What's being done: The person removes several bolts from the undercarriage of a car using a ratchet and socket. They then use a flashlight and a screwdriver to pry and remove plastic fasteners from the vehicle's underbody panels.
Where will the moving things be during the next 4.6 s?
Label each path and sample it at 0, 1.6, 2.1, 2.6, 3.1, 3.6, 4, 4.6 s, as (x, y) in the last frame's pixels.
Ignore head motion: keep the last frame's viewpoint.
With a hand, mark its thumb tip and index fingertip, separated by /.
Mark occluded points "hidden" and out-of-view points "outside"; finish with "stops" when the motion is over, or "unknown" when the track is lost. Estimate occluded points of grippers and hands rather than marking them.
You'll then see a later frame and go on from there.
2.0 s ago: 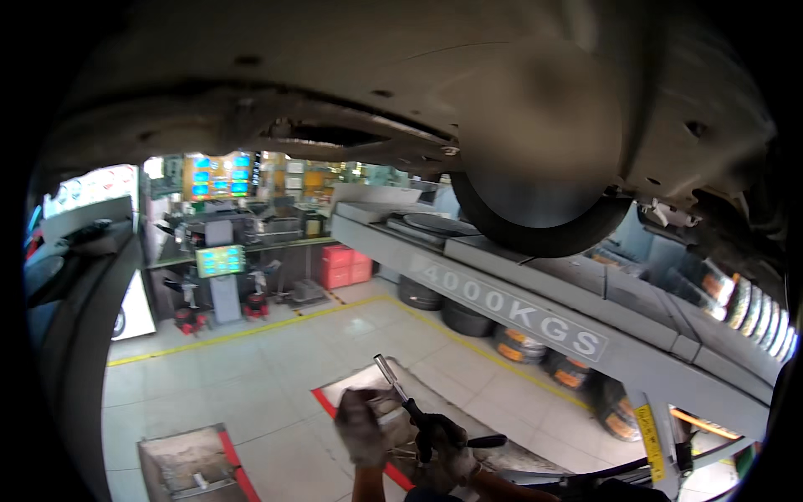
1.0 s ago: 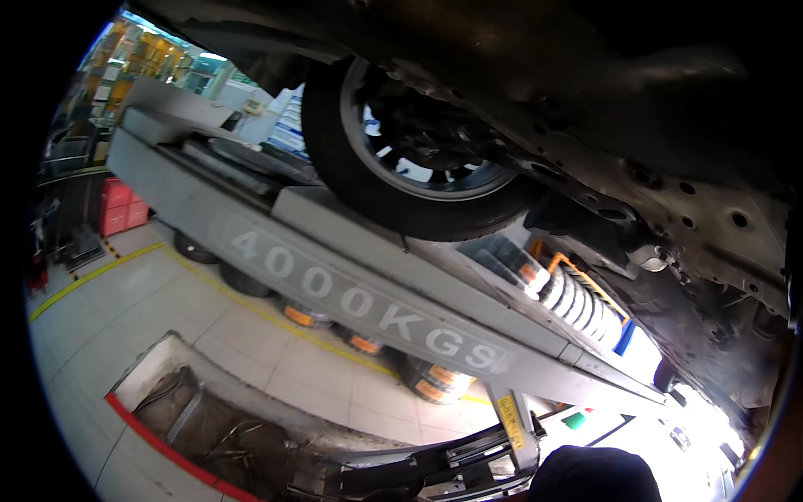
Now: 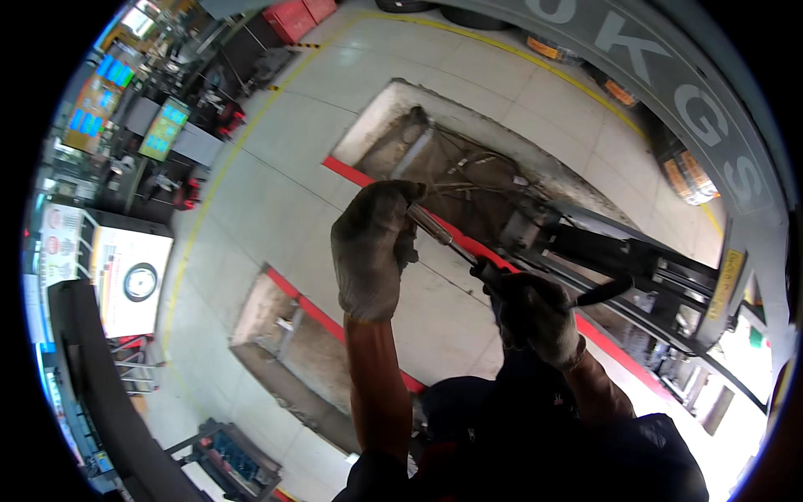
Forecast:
black-handled socket wrench: (489, 272) hidden hidden hidden hidden hidden hidden (339, 242)
right hand: (524, 290)/(496, 286) outside/(134, 103) (174, 3)/(127, 78) unknown

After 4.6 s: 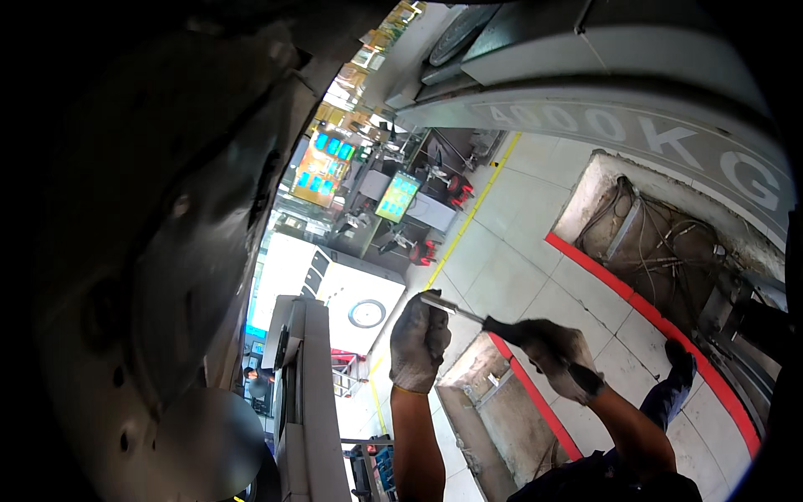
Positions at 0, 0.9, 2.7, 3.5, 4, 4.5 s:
black-handled socket wrench: (504, 331) (495, 224) (427, 62) (443, 53) (425, 69) (400, 77)
left hand: (418, 301)/(438, 297) (429, 198)/(431, 187) (301, 109)/(279, 109) (314, 95)/(293, 87) (305, 105)/(279, 96) (340, 58)/(366, 38)
right hand: (532, 347)/(525, 331) (516, 228)/(512, 240) (439, 88)/(440, 63) (449, 74)/(457, 54) (429, 87)/(436, 64) (417, 97)/(412, 80)

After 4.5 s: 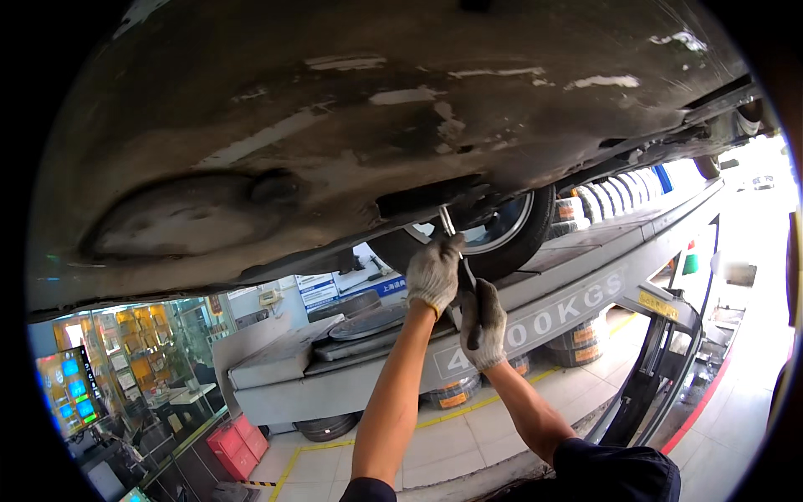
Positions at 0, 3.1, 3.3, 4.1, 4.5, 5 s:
black-handled socket wrench: (465, 276) (470, 293) (464, 296) (461, 298) (472, 279) (463, 427)
left hand: (453, 235)/(449, 244) (460, 219)/(449, 236) (458, 219)/(447, 236) (457, 220)/(447, 232) (442, 253)/(438, 246) (417, 480)/(427, 475)
right hand: (472, 294)/(474, 281) (464, 300)/(451, 303) (469, 301)/(451, 296) (482, 294)/(463, 305) (490, 285)/(458, 298) (479, 423)/(473, 444)

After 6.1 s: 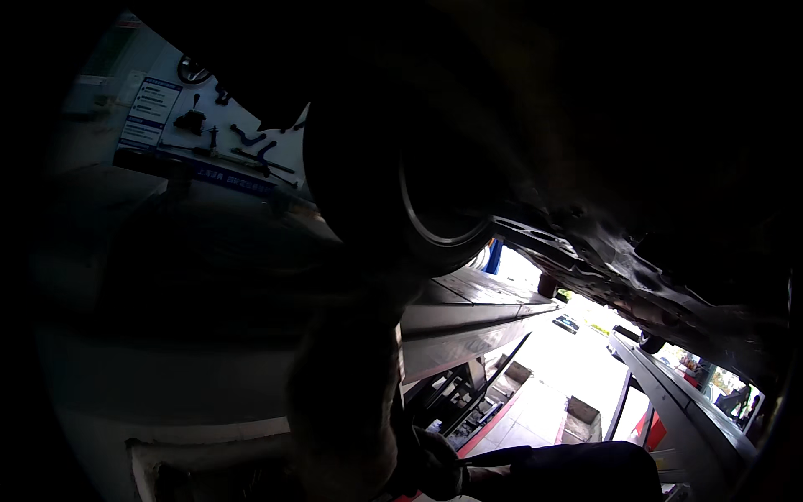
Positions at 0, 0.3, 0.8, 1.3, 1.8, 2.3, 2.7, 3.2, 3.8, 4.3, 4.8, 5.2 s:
black-handled socket wrench: (433, 454) (516, 408) (524, 403) (480, 119) (315, 271) (307, 268) (177, 265) (166, 228) (86, 265) (54, 259) (90, 367) hidden
left hand: (316, 384)/(321, 371) (387, 297)/(379, 272) (412, 236)/(415, 184) (486, 220)/(538, 147) (399, 99)/(345, 78) (431, 24)/(331, 38) outside outside unknown
right hand: (395, 454)/(369, 434) (449, 383)/(408, 345) (462, 342)/(422, 304) (451, 327)/(399, 284) (317, 270)/(252, 266) (336, 277)/(323, 374) (250, 253)/(225, 355) (280, 321)/(189, 446) (261, 354)/(92, 375) unknown

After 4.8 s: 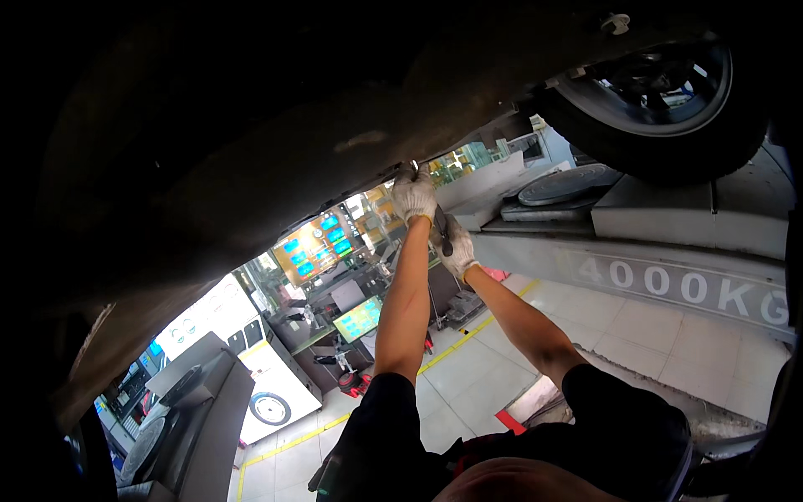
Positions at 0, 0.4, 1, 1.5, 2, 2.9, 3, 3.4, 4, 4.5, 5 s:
black-handled socket wrench: (442, 226) (431, 219) (445, 217) (435, 213) (464, 314) (538, 427) (515, 442) (482, 463) (484, 468) (512, 423) (565, 289)
left hand: (422, 163)/(419, 170) (413, 164)/(409, 162) (424, 161)/(421, 166) (421, 166)/(418, 166) (443, 271)/(451, 275) (482, 436)/(495, 440) (499, 436)/(511, 439) (486, 455)/(489, 459) (494, 461)/(496, 467) (509, 412)/(518, 414) (494, 296)/(501, 288)
right hand: (432, 222)/(435, 225) (434, 214)/(425, 227) (439, 216)/(435, 217) (441, 217)/(436, 227) (464, 315)/(460, 322) (535, 430)/(537, 434) (518, 442)/(521, 448) (533, 466)/(540, 461) (517, 472)/(513, 476) (512, 431)/(521, 425) (563, 302)/(562, 286)

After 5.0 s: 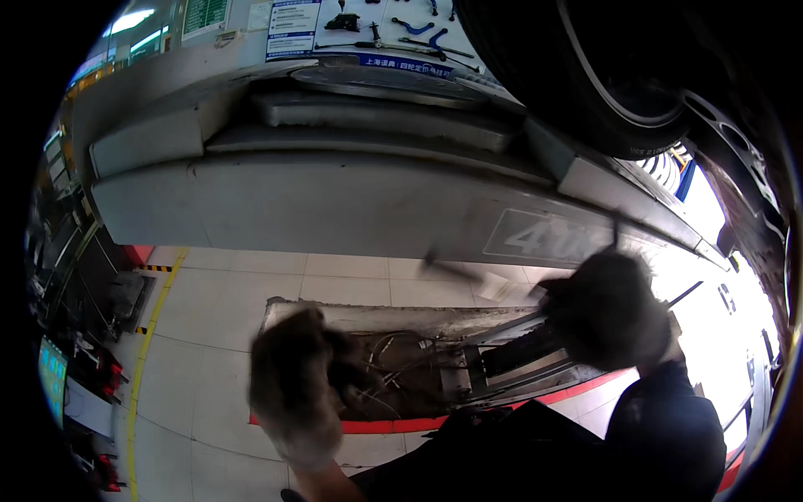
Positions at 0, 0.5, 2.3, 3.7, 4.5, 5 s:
black-handled socket wrench: (546, 299) (571, 127) hidden hidden hidden hidden
left hand: (317, 343)/(315, 312) (505, 157)/(507, 143) (430, 429)/(422, 407) outside outside outside
right hand: (550, 323)/(534, 293) (584, 146)/(580, 113) (458, 270)/(437, 288) outside outside outside

